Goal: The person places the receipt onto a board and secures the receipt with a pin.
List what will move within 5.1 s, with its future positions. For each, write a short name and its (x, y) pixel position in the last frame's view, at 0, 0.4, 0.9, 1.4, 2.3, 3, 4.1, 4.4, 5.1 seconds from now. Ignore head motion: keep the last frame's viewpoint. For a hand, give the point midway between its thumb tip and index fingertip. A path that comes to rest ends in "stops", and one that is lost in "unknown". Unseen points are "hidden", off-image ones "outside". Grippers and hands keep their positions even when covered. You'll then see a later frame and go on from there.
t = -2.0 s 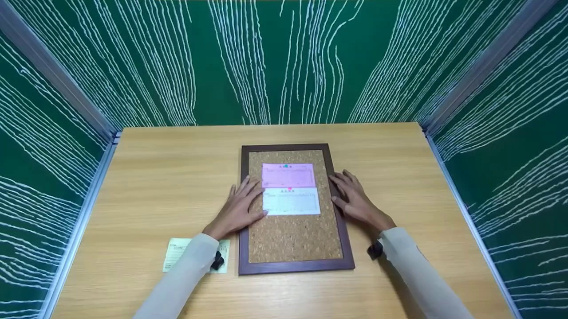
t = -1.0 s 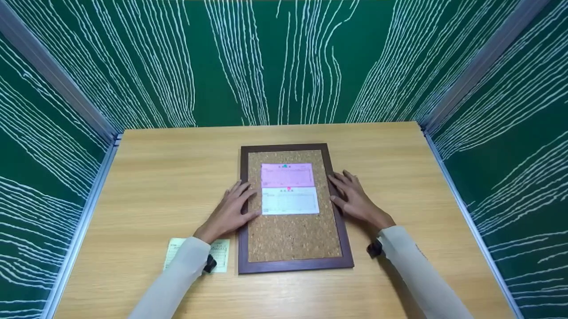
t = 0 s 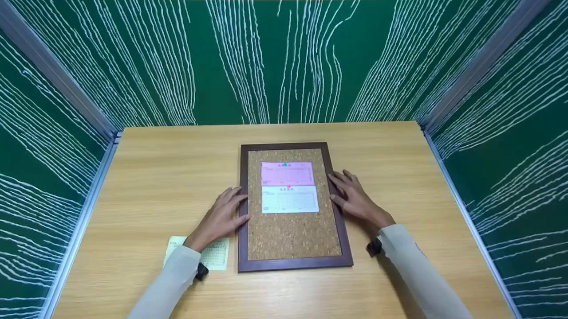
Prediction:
left hand: (260, 204) (260, 204) (256, 204) (243, 206) (210, 212) (191, 227) (183, 235) (184, 236) (182, 232)

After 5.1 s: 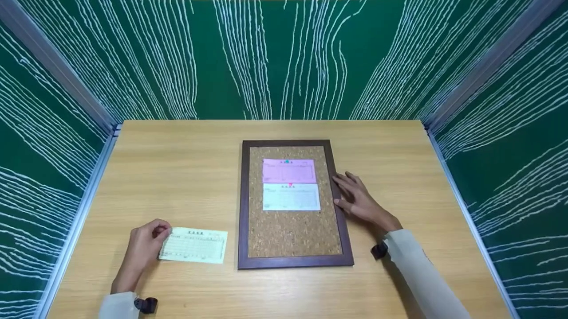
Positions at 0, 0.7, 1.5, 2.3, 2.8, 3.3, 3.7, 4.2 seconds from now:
pale green receipt: (193, 245) (197, 238) (198, 231) (201, 226) (208, 224) (213, 224) stops
left hand: (181, 228) (182, 222) (181, 216) (183, 214) (191, 211) (195, 212) stops

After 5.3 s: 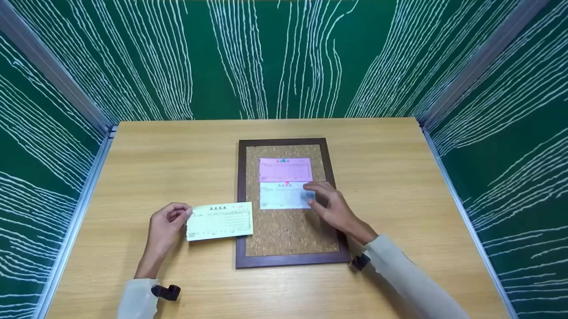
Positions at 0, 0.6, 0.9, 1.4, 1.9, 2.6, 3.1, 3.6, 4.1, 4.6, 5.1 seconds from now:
pale green receipt: (220, 221) (229, 217) (233, 216) (240, 212) (246, 210) (261, 207) (271, 207) (279, 210) (285, 214) (287, 217) (287, 218)
left hand: (203, 208) (211, 205) (215, 203) (223, 199) (229, 197) (243, 194) (252, 195) (262, 196) (266, 200) (269, 203) (271, 204)
right hand: (317, 193) (297, 209) (288, 213) (282, 215) (288, 214) (303, 212) (313, 212) (320, 215) (325, 219) stops

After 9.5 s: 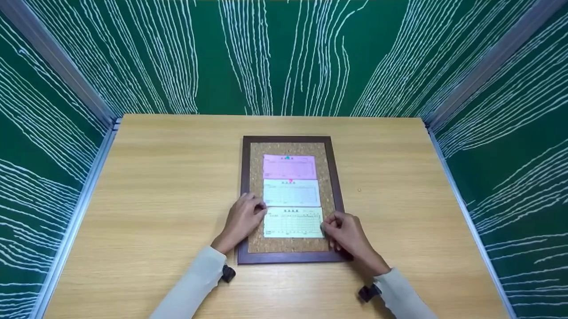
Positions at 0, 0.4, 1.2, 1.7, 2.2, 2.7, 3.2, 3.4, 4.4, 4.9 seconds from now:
left hand: (278, 208) (278, 206) (279, 207) (279, 208) (280, 212) (279, 216) stops
right hand: (334, 224) (337, 217) (341, 216) (341, 216) (344, 215) (352, 201) (364, 190) (367, 189) stops

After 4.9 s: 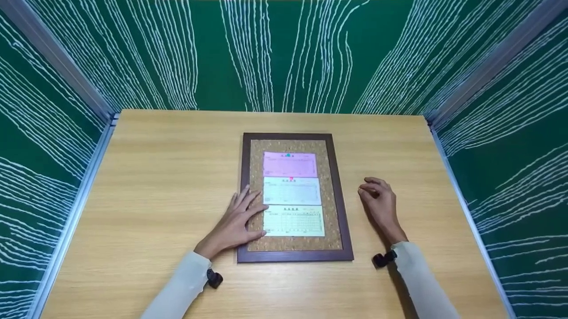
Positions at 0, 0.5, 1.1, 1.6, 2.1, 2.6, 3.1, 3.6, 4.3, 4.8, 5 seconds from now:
clear push pin: (359, 188) (359, 188) (357, 188) (355, 186) (350, 187) (343, 191) (335, 198) (325, 203) (312, 204) (305, 205) (303, 204)
right hand: (371, 186) (371, 188) (370, 189) (368, 184) (362, 187) (355, 191) (347, 196) (337, 201) (324, 202) (317, 204) (314, 205)

